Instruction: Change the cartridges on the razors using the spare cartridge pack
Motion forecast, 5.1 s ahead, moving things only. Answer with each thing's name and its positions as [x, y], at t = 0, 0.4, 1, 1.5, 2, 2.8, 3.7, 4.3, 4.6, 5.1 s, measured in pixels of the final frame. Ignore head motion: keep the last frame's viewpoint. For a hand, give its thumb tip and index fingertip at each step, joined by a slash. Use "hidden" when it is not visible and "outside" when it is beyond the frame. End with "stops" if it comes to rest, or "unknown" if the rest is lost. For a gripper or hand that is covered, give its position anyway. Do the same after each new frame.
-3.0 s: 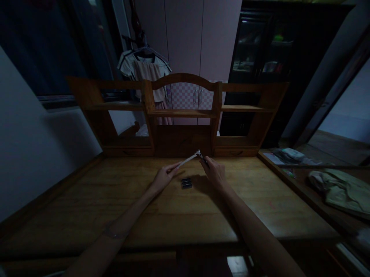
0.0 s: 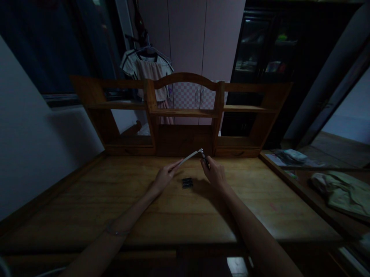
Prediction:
white toothbrush: [184, 160] [172, 166] hidden hidden hidden hidden hidden hidden hidden hidden
black and silver razor: [206, 161] [209, 160] [211, 161] [211, 161] [213, 161] [212, 160] [202, 163] [196, 173] stops
single razor cartridge: [187, 179] [187, 179] [187, 179] [187, 179] [187, 179] [188, 177] [181, 162] [183, 168] stops
left hand: [179, 167]/[182, 160] [169, 168]/[171, 170] [177, 180]/[178, 179] [188, 181]/[191, 179] [188, 182]/[190, 178] [192, 179]/[188, 178] [179, 163]/[181, 163] [182, 169]/[185, 164] stops
right hand: [203, 162]/[205, 164] [208, 161]/[209, 163] [209, 162]/[210, 164] [210, 162]/[210, 164] [211, 161]/[211, 164] [210, 161]/[210, 164] [199, 165]/[199, 166] [195, 168]/[195, 176] [193, 169]/[196, 177] [193, 171]/[197, 178]

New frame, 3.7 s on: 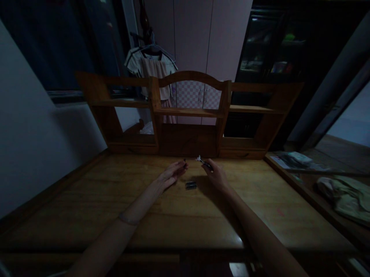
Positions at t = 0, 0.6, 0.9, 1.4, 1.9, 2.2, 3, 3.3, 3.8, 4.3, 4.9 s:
black and silver razor: [207, 165] [202, 174] [201, 174] [200, 174] [200, 174] [200, 174] [200, 173] [199, 174] stops
single razor cartridge: [185, 163] [188, 169] [189, 169] [189, 171] [189, 171] [189, 170] [189, 170] [190, 170] [189, 171] stops
left hand: [184, 164]/[185, 164] [187, 170]/[189, 165] [188, 170]/[190, 166] [188, 172]/[192, 167] [189, 172]/[192, 167] [189, 171]/[192, 166] [189, 171]/[192, 166] [189, 171]/[192, 166] [189, 172]/[192, 168] [189, 174]/[192, 170] [191, 174]/[193, 170]
right hand: [204, 167]/[204, 167] [201, 170]/[200, 178] [199, 171]/[201, 179] [199, 172]/[202, 180] [198, 173]/[202, 180] [198, 172]/[202, 180] [198, 172]/[201, 179] [198, 172]/[202, 179] [198, 172]/[201, 181] stops

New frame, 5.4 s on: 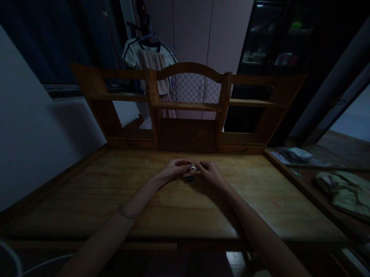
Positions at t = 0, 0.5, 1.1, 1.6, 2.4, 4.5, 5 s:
white toothbrush: hidden hidden hidden hidden hidden [240, 190] [253, 189]
black and silver razor: [199, 169] [199, 167] [198, 165] [197, 166] [198, 165] [299, 183] [284, 186]
single razor cartridge: [190, 167] [190, 164] [189, 162] [189, 163] [188, 164] [287, 174] [275, 176]
dark spare cartridge pack: [189, 178] [189, 178] [189, 178] [189, 178] [189, 178] [252, 186] [266, 187]
left hand: [189, 167]/[191, 163] [189, 165]/[192, 159] [187, 161]/[189, 160] [188, 164]/[189, 160] [187, 163]/[190, 161] [253, 194]/[250, 184] [277, 194]/[270, 184]
right hand: [197, 164]/[198, 171] [198, 163]/[199, 168] [197, 165]/[197, 170] [196, 166]/[196, 170] [196, 165]/[195, 170] [306, 186]/[302, 185] [287, 186]/[288, 185]

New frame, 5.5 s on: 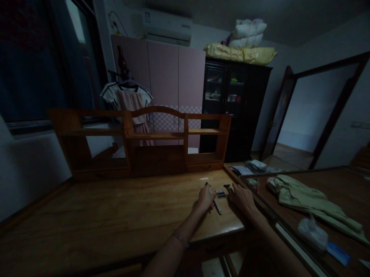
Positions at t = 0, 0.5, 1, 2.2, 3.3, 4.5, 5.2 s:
right hand: [231, 189]/[233, 189] [201, 175]/[202, 175] [155, 181]/[156, 183] [155, 181]/[158, 190] [153, 179]/[153, 180] stops

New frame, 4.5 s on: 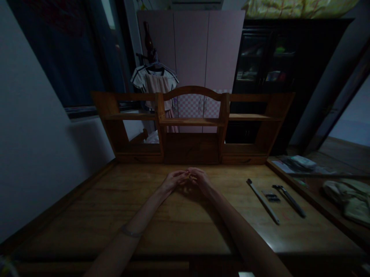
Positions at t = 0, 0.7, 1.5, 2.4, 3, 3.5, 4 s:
right hand: [191, 172]/[188, 171] [191, 171]/[189, 170] [191, 172]/[188, 171] [191, 171]/[188, 171] [197, 168]/[193, 164] stops

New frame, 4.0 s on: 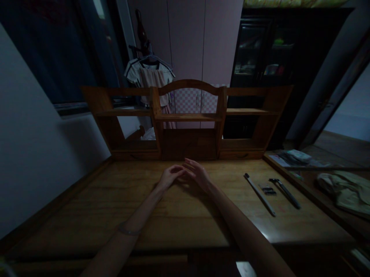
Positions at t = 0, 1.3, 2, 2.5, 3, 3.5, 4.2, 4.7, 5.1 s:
white toothbrush: [259, 194] [259, 194] [259, 194] [239, 196] [220, 200] [200, 205] [182, 199] [179, 195] [179, 195]
black and silver razor: [286, 192] [286, 192] [279, 188] [251, 191] [204, 186] [198, 190] [192, 187] [208, 162] [204, 169]
single razor cartridge: [274, 180] [274, 180] [257, 183] [244, 185] [199, 179] [195, 180] [188, 177] [204, 153] [195, 167]
dark spare cartridge pack: [269, 191] [269, 191] hidden hidden hidden [200, 190] [187, 190] stops
left hand: [184, 172]/[184, 169] [179, 169]/[177, 169] [178, 167]/[177, 169] [178, 168]/[178, 169] [184, 172]/[185, 172] [193, 185]/[195, 184] [185, 179]/[186, 178] [183, 166]/[184, 167] [186, 164]/[188, 164]

